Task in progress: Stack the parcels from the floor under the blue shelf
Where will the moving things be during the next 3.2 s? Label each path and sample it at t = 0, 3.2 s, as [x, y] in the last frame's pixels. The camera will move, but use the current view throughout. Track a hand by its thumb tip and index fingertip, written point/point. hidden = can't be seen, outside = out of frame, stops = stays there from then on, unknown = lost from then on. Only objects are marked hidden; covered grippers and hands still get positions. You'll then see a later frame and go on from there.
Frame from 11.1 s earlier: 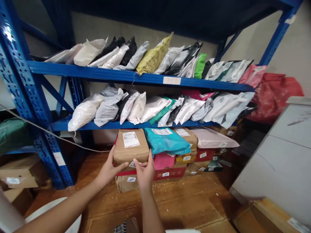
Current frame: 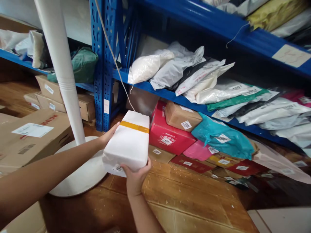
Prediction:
white box with yellow tape: [128, 142] [128, 119]
left hand: [122, 122]/[132, 131] [70, 178]/[94, 156]
right hand: [122, 164]/[147, 157] [168, 196]/[146, 195]

